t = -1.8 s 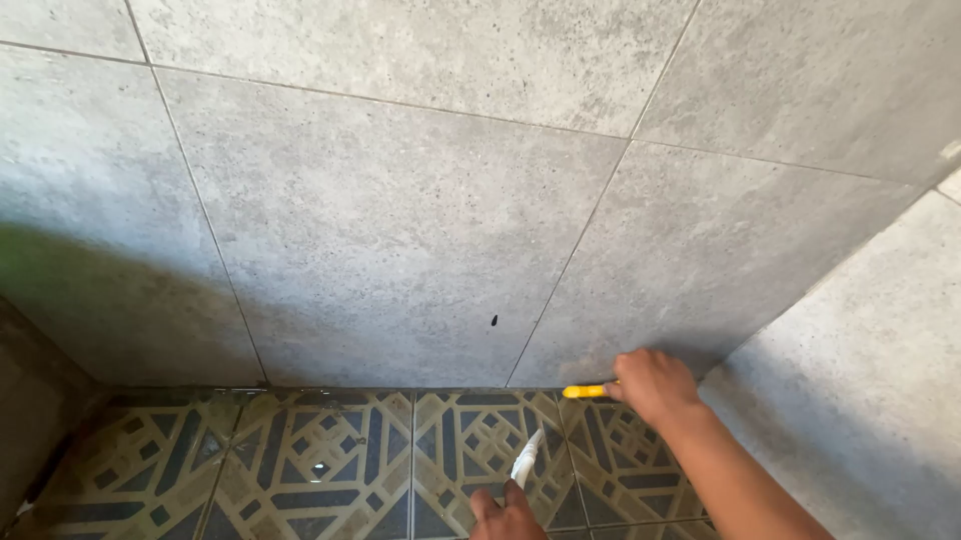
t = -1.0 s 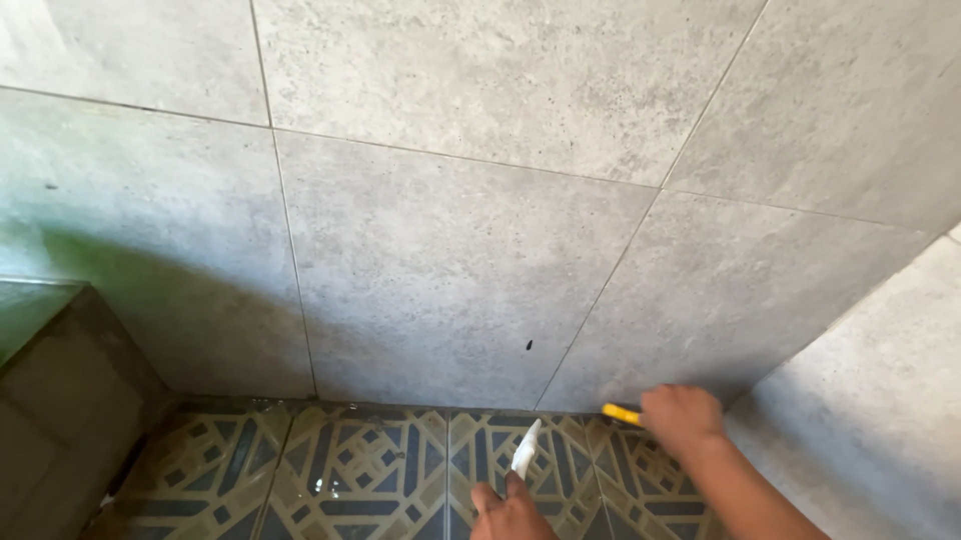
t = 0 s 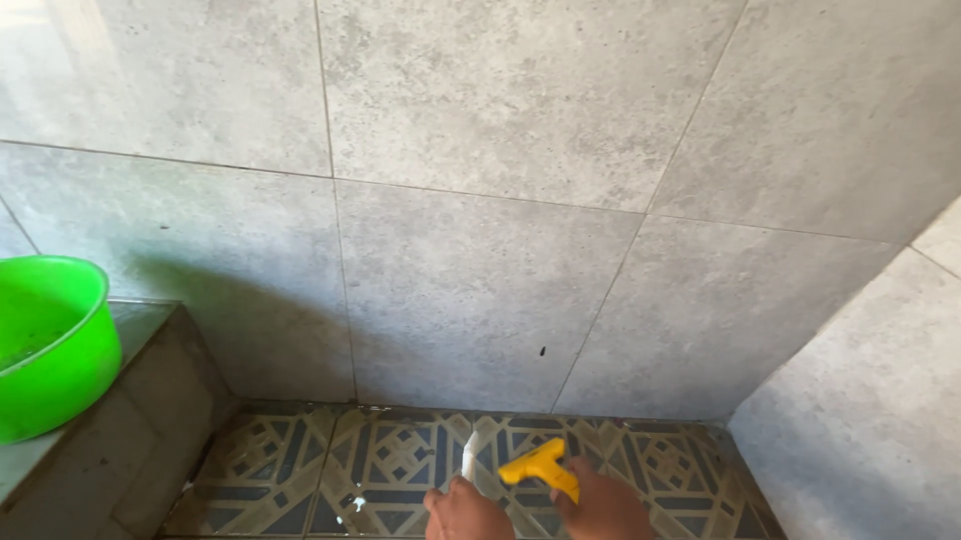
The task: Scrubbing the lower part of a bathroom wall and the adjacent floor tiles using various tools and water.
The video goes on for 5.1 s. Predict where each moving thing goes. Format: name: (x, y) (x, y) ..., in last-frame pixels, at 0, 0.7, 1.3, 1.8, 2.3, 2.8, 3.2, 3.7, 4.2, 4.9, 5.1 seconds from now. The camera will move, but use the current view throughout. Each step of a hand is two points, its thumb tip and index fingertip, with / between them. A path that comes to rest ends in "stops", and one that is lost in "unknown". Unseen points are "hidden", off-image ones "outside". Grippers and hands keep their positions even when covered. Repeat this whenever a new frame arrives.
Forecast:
yellow scraper: (538, 467) (479, 456) (495, 453) (485, 444) (480, 448) (480, 453) (487, 451) (485, 452) (489, 451) (488, 454) (486, 460)
small white brush: (468, 457) (369, 467) (385, 457) (389, 454) (389, 461) (384, 457) (399, 462) (396, 454) (393, 452) (389, 454) (397, 462)
left hand: (471, 500)/(455, 482) (382, 499)/(375, 512) (394, 488)/(390, 497) (404, 478)/(398, 488) (403, 496)/(393, 498) (400, 495)/(392, 496) (411, 500)/(404, 502) (414, 496)/(406, 495) (413, 490)/(401, 492) (407, 492)/(396, 495) (412, 496)/(404, 501)
right hand: (556, 492)/(571, 467) (492, 484)/(501, 453) (505, 475)/(513, 451) (490, 460)/(502, 459) (485, 466)/(498, 467) (484, 469)/(500, 474) (490, 468)/(504, 475) (491, 470)/(506, 476) (493, 468)/(503, 476) (497, 466)/(511, 473) (496, 478)/(505, 483)

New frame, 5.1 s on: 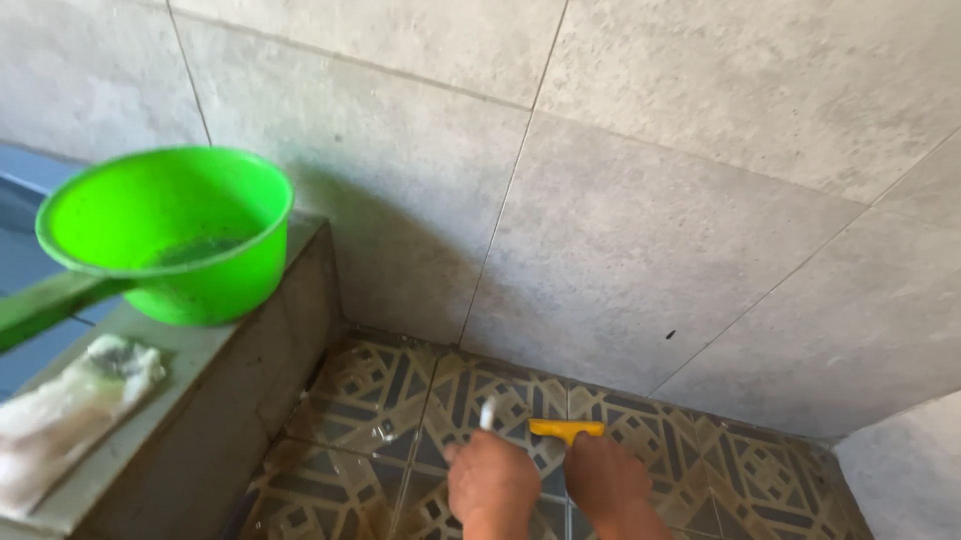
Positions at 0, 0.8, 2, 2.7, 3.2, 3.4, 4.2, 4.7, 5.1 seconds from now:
small white brush: (488, 415) (485, 414) (492, 427) (475, 431) (479, 433) (476, 435) (478, 412) (483, 420) (485, 423)
left hand: (503, 451)/(490, 454) (501, 454)/(485, 450) (501, 462)/(487, 456) (490, 473)/(477, 467) (494, 480)/(477, 472) (489, 480)/(480, 473) (487, 462)/(472, 454) (488, 465)/(480, 460) (483, 469)/(477, 463)
right hand: (576, 450)/(582, 456) (575, 434)/(578, 440) (572, 443)/(577, 454) (566, 444)/(591, 453) (566, 441)/(583, 448) (572, 436)/(586, 446) (576, 434)/(589, 439) stops

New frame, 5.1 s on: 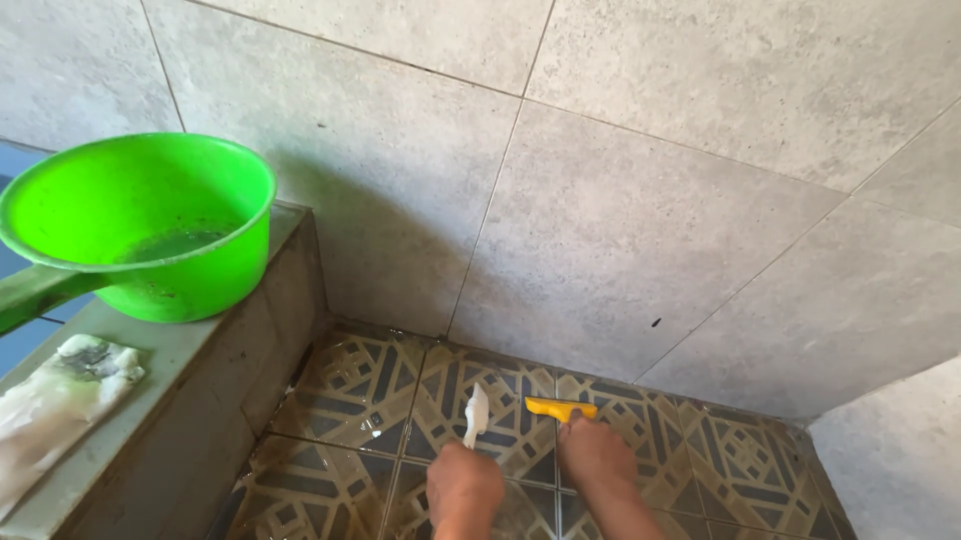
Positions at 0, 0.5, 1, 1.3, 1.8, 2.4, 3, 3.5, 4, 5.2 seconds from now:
yellow scraper: (562, 409) (553, 404) (556, 412) (559, 414) (551, 406) (548, 406) (549, 401) (544, 398) (531, 382) (532, 387)
left hand: (475, 459)/(469, 454) (477, 456)/(470, 449) (480, 457)/(473, 452) (485, 456)/(476, 454) (483, 453)/(475, 449) (475, 451)/(467, 447) (474, 450)/(468, 446) (465, 445)/(461, 442) stops
right hand: (563, 424)/(576, 424) (569, 414)/(572, 419) (574, 436)/(574, 432) (579, 438)/(577, 434) (570, 429)/(569, 428) (566, 422)/(567, 423) (567, 416)/(571, 418) (553, 415)/(566, 416) (546, 398)/(549, 402) (539, 404)/(547, 405)

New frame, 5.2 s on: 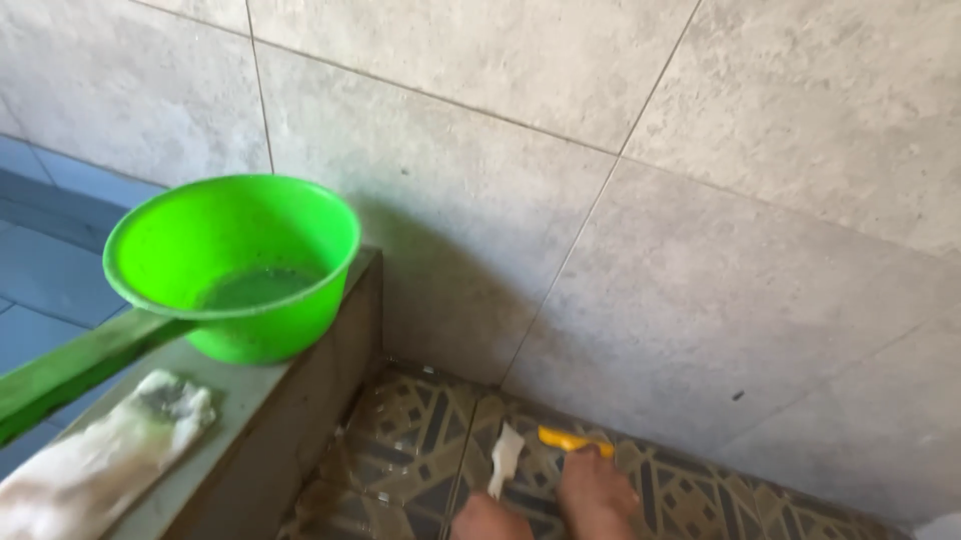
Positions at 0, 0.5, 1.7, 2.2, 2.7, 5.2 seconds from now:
yellow scraper: (574, 442) (557, 445) outside outside (692, 509) (541, 472)
small white brush: (505, 456) (492, 443) (620, 513) (619, 519) (618, 525) (456, 465)
left hand: (493, 499)/(490, 497) (488, 500)/(481, 496) outside/(583, 539) unknown
right hand: (581, 462)/(589, 463) (554, 462)/(566, 472) outside outside outside (545, 486)/(565, 503)

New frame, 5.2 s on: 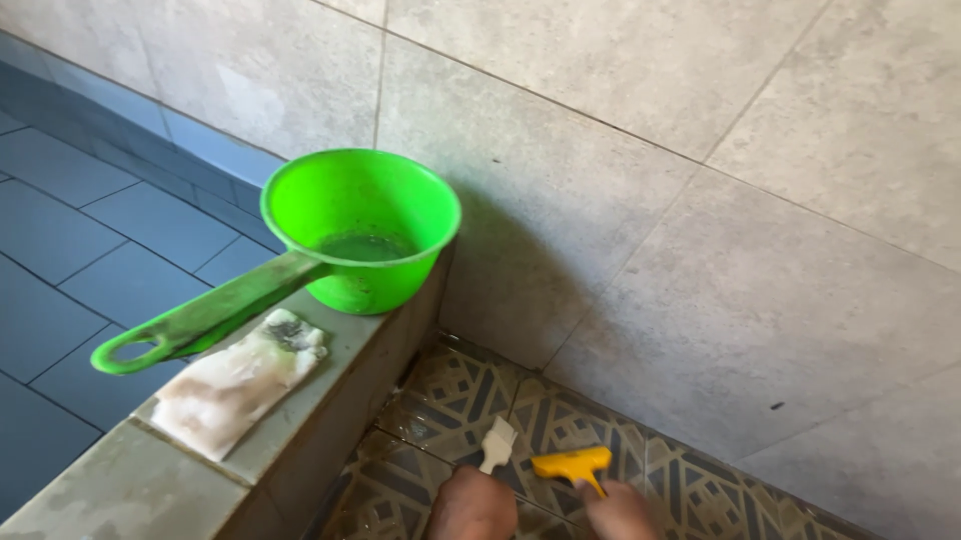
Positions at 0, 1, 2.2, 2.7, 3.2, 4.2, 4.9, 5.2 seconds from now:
yellow scraper: (574, 465) (564, 452) (474, 388) (518, 444) (611, 486) (637, 470) (647, 461) (645, 463)
small white brush: (497, 445) hidden hidden (427, 423) (451, 436) (493, 449) (544, 463) (537, 452)
right hand: (577, 478)/(595, 498) (569, 466)/(583, 484) (473, 400)/(487, 416) (526, 455)/(535, 471) (613, 501)/(616, 499) (637, 485)/(650, 509) (642, 474)/(653, 507) (642, 481)/(652, 515)

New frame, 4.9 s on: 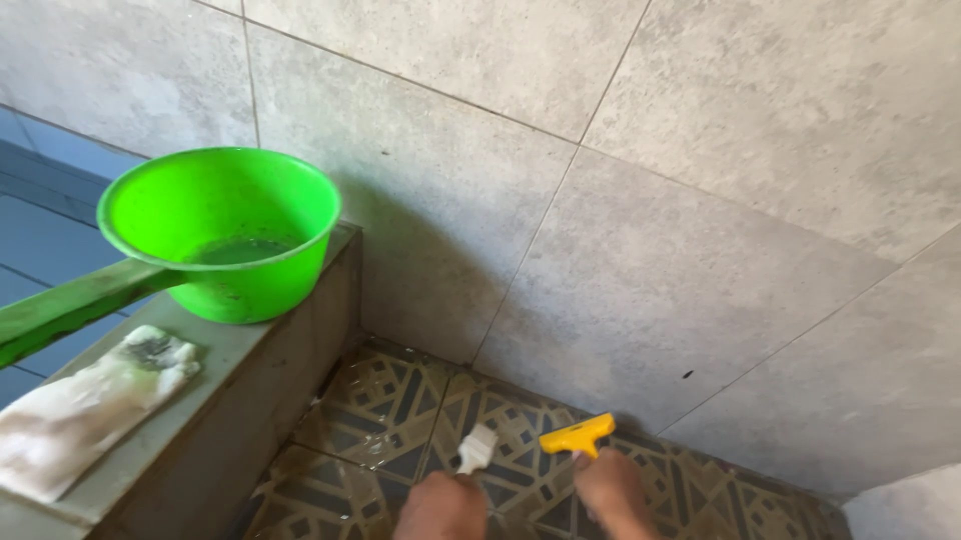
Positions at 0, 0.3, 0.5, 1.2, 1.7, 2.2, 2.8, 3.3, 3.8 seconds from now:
yellow scraper: (580, 436) (579, 439) (574, 446) (554, 449) (555, 454) (532, 433) (537, 431) (539, 438) (547, 435)
small white brush: (476, 450) (467, 440) (464, 442) (456, 412) (451, 421) (437, 425) stops
left hand: (462, 473)/(453, 489) (467, 469)/(449, 487) (465, 469)/(450, 486) (451, 453)/(445, 453) (453, 458)/(443, 460) (449, 474)/(427, 471) (448, 470)/(429, 466) (446, 469)/(423, 466) (450, 470)/(432, 469)
right hand: (575, 449)/(587, 480) (576, 457)/(587, 488) (575, 456)/(583, 489) (555, 457)/(571, 509) (560, 464)/(575, 505) (536, 446)/(556, 461) (542, 443)/(566, 454) (543, 448)/(567, 460) (551, 448)/(577, 462)

